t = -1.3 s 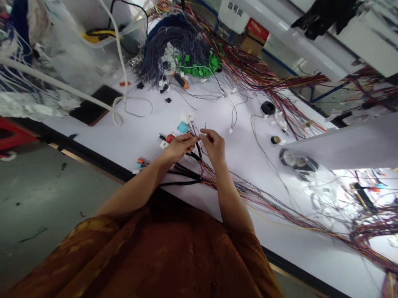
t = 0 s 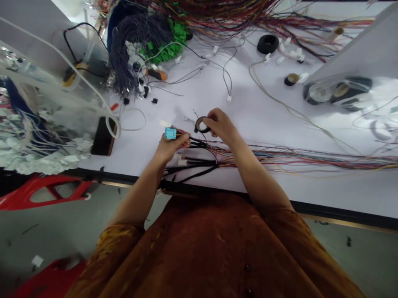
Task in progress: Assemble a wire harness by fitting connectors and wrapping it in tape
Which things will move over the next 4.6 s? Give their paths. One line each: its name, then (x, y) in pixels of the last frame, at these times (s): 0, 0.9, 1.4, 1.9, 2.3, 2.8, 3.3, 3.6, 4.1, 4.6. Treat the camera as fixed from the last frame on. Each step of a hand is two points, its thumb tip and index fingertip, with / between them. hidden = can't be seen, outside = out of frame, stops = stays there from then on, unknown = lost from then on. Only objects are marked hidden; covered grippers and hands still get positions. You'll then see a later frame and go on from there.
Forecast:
thin black tape roll: (203, 125) (189, 146) (203, 136) (200, 133) (198, 143) (198, 137) (199, 135) (212, 136) (202, 147) (212, 133)
left hand: (190, 135)/(187, 136) (192, 133)/(190, 136) (200, 148)/(201, 147) unknown
right hand: (205, 120)/(209, 119) (190, 153)/(189, 141) (200, 129)/(202, 128) (199, 130)/(198, 129) (196, 159)/(193, 154) (208, 144)/(205, 148) (204, 129)/(204, 130) (215, 134)/(214, 130) (200, 151)/(204, 140) (212, 135)/(212, 134)

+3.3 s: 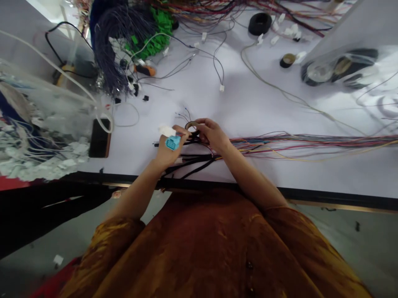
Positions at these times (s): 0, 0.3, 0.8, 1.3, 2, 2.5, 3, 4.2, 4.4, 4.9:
multicolored wire harness: (220, 150) (218, 150) (224, 151) (222, 152) (224, 151) (227, 151) hidden (222, 152) (220, 154) (214, 150)
thin black tape roll: (192, 128) (206, 129) (197, 141) (206, 125) (210, 142) (200, 147) hidden (204, 140) (204, 142) (229, 125)
left hand: (189, 134)/(185, 136) (191, 130)/(189, 128) (200, 125)/(198, 129) (207, 139)/(201, 139) (200, 128)/(197, 131) (205, 129)/(201, 131) unknown
right hand: (197, 122)/(198, 123) (210, 127)/(208, 122) (194, 145)/(198, 134) (205, 127)/(205, 126) (210, 141)/(209, 133) (198, 146)/(200, 137) (212, 142)/(206, 137) (205, 145)/(202, 139) (207, 142)/(206, 139) (218, 130)/(222, 131)

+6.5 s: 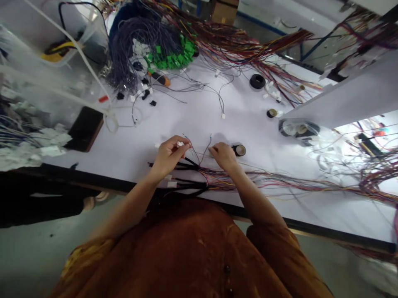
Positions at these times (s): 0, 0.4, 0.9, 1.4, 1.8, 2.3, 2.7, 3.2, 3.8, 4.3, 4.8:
small white connector: (188, 146) (181, 138) (186, 138) (188, 146) (198, 130) (192, 141) (195, 140) (193, 140) (194, 139) (192, 141) hidden
small white connector: (180, 144) (181, 141) (183, 138) (184, 135) (181, 141) (183, 142) (183, 140) (185, 140) (189, 142) (186, 145) (190, 143)
left hand: (189, 145)/(189, 144) (182, 140)/(183, 140) (184, 139)/(186, 141) (188, 139)/(185, 141) (182, 136)/(182, 139) (185, 136)/(181, 142) (184, 131)/(179, 141) (187, 131)/(182, 141) (193, 135)/(187, 144) (187, 141)/(184, 146) (189, 140)/(189, 141)
right hand: (209, 148)/(212, 153) (193, 133)/(192, 132) (193, 137)/(194, 134) (196, 151)/(196, 151) (198, 138)/(199, 140) (202, 137)/(202, 139) (193, 142)/(195, 147) (195, 143)/(197, 148) (195, 144)/(195, 148) (198, 140)/(200, 143) (192, 145)/(193, 145)

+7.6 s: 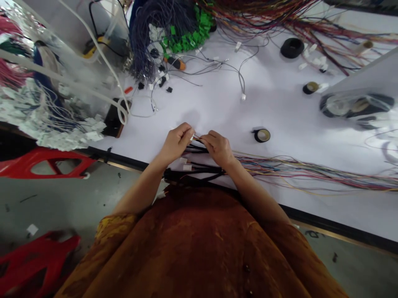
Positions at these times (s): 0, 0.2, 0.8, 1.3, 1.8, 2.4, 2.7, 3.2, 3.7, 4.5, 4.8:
multicolored wire harness: (227, 166) (228, 166) (260, 106) (233, 137) (235, 136) (237, 136) (237, 135) (236, 136) (236, 136) (235, 139) (239, 140)
thin black tape roll: (262, 135) (262, 135) (262, 135) (262, 135) (262, 135) (262, 135) (269, 134) (265, 113) (215, 133) (207, 140) (208, 133)
small white connector: hidden hidden hidden hidden hidden hidden hidden hidden hidden (178, 123) (189, 130)
small white connector: (192, 136) (191, 136) (188, 138) (184, 141) (185, 134) (182, 131) (183, 131) (182, 129) (184, 127) (182, 121) (194, 127)
left hand: (194, 131)/(191, 139) (193, 132)/(190, 139) (200, 61)/(199, 79) (185, 135)/(184, 141) (203, 141)/(204, 138) (203, 135)/(201, 140) (203, 135)/(203, 139) (202, 135)/(202, 140) (202, 135)/(200, 142) (198, 131)/(197, 137) (205, 135)/(205, 136)
right hand: (201, 141)/(199, 143) (206, 141)/(204, 144) (233, 84)/(226, 96) (205, 143)/(203, 147) (207, 139)/(208, 148) (231, 133)/(226, 135) (268, 134)/(266, 133) (266, 110)/(265, 106) (211, 126)/(216, 127) (204, 136)/(207, 137) (208, 140)/(210, 141)

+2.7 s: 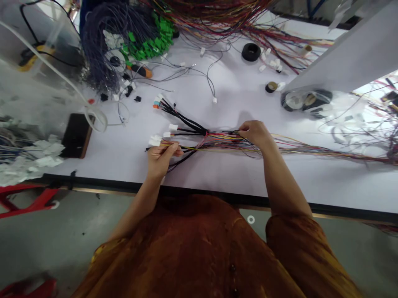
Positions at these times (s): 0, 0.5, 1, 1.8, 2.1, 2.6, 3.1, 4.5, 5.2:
thin black tape roll: (243, 132) (234, 115) (189, 140) (182, 148) (182, 141) (182, 148) (200, 141) (204, 144) (196, 152)
small white connector: hidden hidden hidden (149, 134) (161, 141) (149, 130) (151, 142) hidden (220, 107)
small white connector: (155, 142) (154, 140) (156, 138) (152, 132) (166, 137) (152, 127) (154, 139) hidden (209, 103)
left hand: (177, 144)/(178, 147) (176, 143)/(178, 148) (176, 143)/(176, 151) (172, 140)/(172, 146) (179, 144)/(179, 144) (174, 135)/(177, 139) (177, 145)/(179, 147) (191, 146)/(192, 146) (205, 133)/(199, 137)
right hand: (242, 132)/(240, 132) (235, 112)/(233, 108) (185, 133)/(189, 134) (178, 145)/(182, 145) (183, 148)/(185, 148) (189, 161)/(184, 154) (198, 137)/(197, 133) (205, 144)/(206, 135) (189, 155)/(195, 143)

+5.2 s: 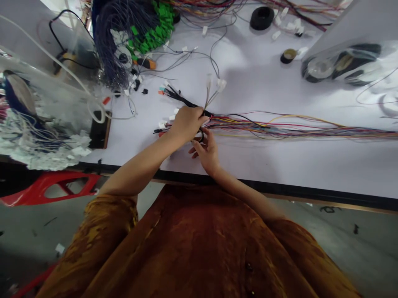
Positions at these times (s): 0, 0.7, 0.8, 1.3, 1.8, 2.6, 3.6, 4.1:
multicolored wire harness: (216, 123) (213, 125) (211, 125) (215, 128) (216, 128) (214, 131) (216, 147) (217, 145)
thin black tape roll: (199, 136) (190, 134) (189, 135) (202, 133) (207, 142) (235, 102) (249, 96) (249, 96)
small white connector: (221, 84) (228, 160) (227, 160) hidden hidden hidden (190, 96) hidden
small white connector: (209, 81) (226, 155) (224, 155) hidden hidden hidden (195, 95) hidden
left hand: (208, 116)/(202, 121) (199, 143)/(204, 142) (198, 145)/(203, 145) (196, 135)/(196, 136) (201, 137)/(204, 137) (200, 141)/(200, 142) (196, 147)/(195, 149) (202, 129)/(200, 132)
right hand: (192, 140)/(199, 128) (197, 132)/(193, 137) (197, 133)/(197, 138) (204, 137)/(201, 130) (208, 144)/(205, 139) (220, 102)/(225, 98) (205, 140)/(208, 138) (204, 142)/(205, 137)

